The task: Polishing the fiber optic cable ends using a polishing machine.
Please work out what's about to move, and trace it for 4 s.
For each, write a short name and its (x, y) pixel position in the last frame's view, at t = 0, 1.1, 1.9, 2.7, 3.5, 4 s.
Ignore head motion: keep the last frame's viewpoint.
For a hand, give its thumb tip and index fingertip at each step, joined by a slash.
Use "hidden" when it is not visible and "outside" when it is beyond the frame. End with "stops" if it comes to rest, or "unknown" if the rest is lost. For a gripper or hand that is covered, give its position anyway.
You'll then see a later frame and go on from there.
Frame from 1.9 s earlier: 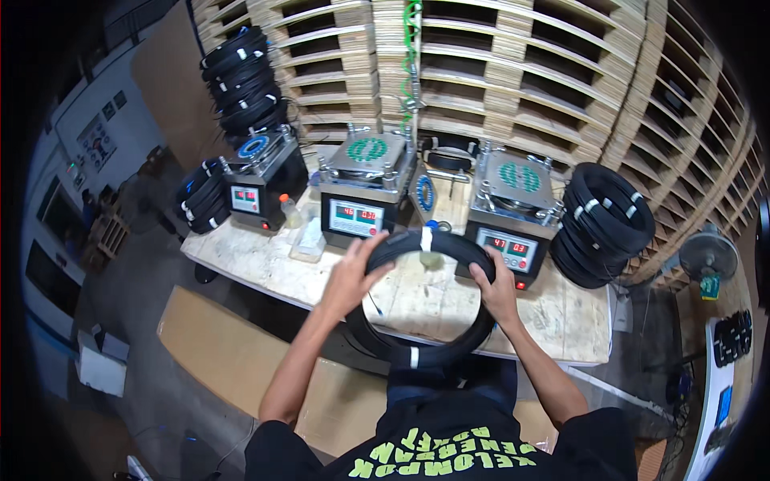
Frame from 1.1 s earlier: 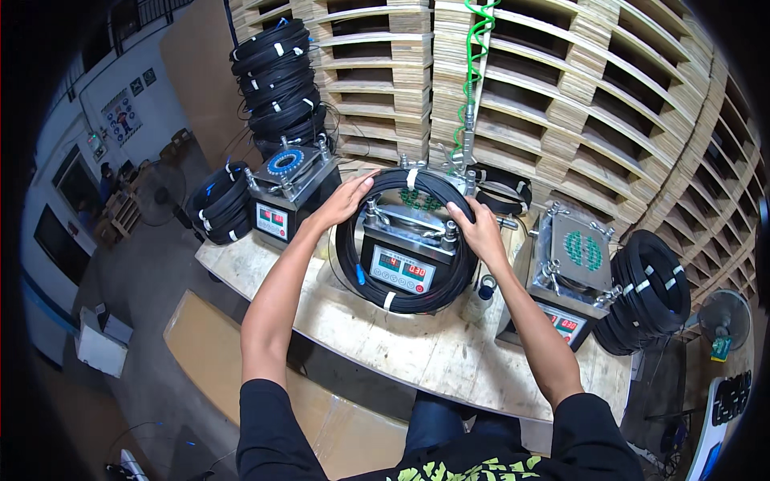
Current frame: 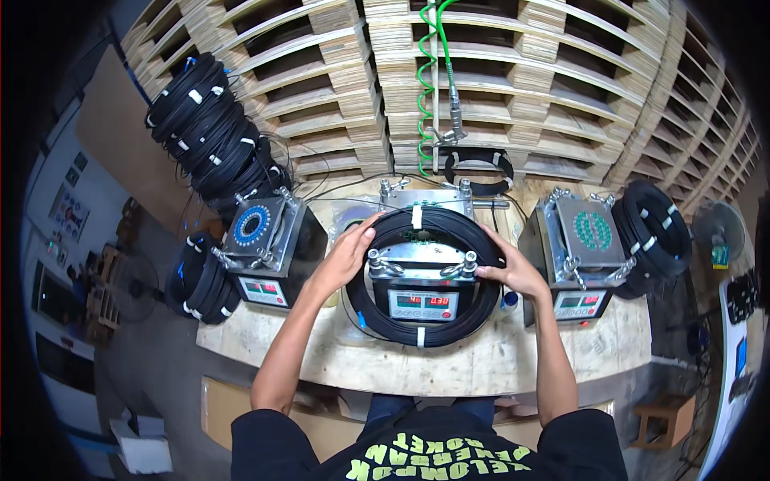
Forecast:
coiled black fiber optic cable with blue connectors: (422, 277) (417, 291) (409, 289) (420, 275) stops
left hand: (373, 231)/(380, 213) (351, 318)/(360, 302) (346, 105)/(352, 88) (398, 185)/(399, 180) (390, 193)/(397, 187) (404, 193)/(402, 186)
right hand: (477, 276)/(481, 224) (506, 331)/(498, 313) (495, 113)/(493, 101) (447, 195)/(439, 185) (441, 197)/(449, 197) (442, 202)/(443, 197)

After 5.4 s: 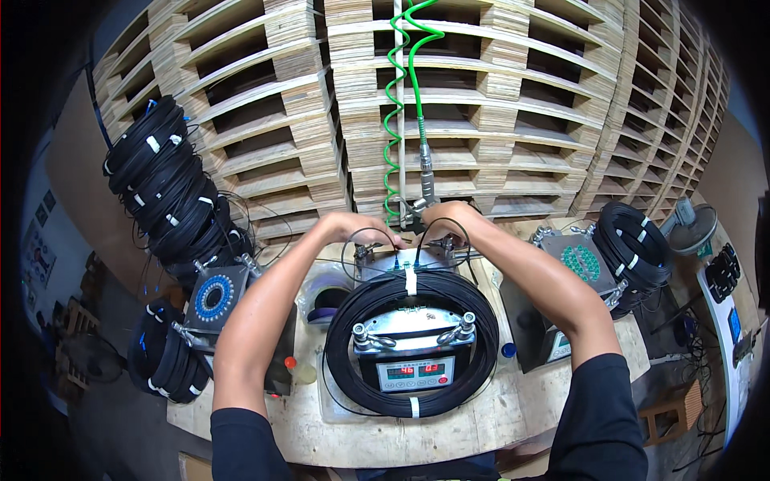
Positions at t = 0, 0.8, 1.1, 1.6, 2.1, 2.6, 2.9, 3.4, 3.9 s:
left hand: (392, 245)/(400, 248) (383, 249)/(407, 250) (383, 247)/(411, 249) (379, 248)/(406, 246) (388, 239)/(399, 231) (363, 235)/(362, 238) (346, 233)/(355, 240) (332, 242)/(344, 250) (346, 223)/(352, 242)
right hand: (418, 246)/(437, 232) (470, 217)/(460, 215) (457, 224)/(450, 218) (449, 223)/(443, 216) (453, 221)/(455, 207) (436, 246)/(455, 210) stops

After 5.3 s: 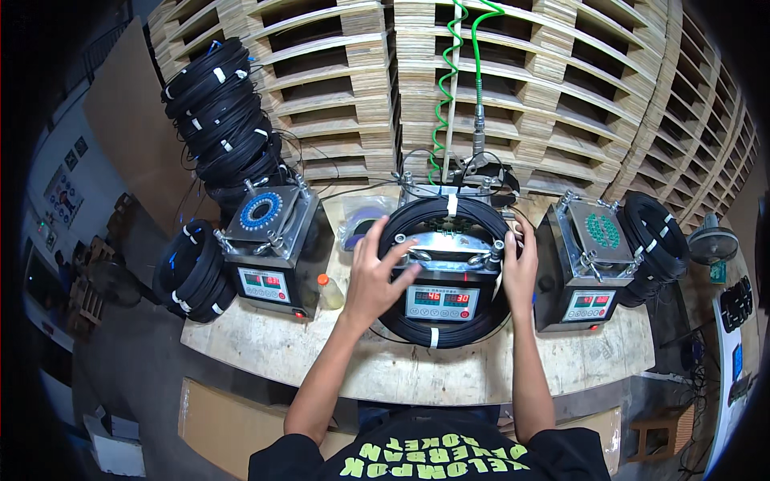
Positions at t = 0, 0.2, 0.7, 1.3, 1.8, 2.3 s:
left hand: (415, 263)/(409, 241) (430, 272)/(417, 250) (396, 266)/(394, 261) (392, 259)/(379, 259) (390, 258)/(380, 256) (386, 257)/(377, 254)
right hand: (512, 233)/(517, 217) (517, 251)/(521, 234) (518, 253)/(520, 237) unknown

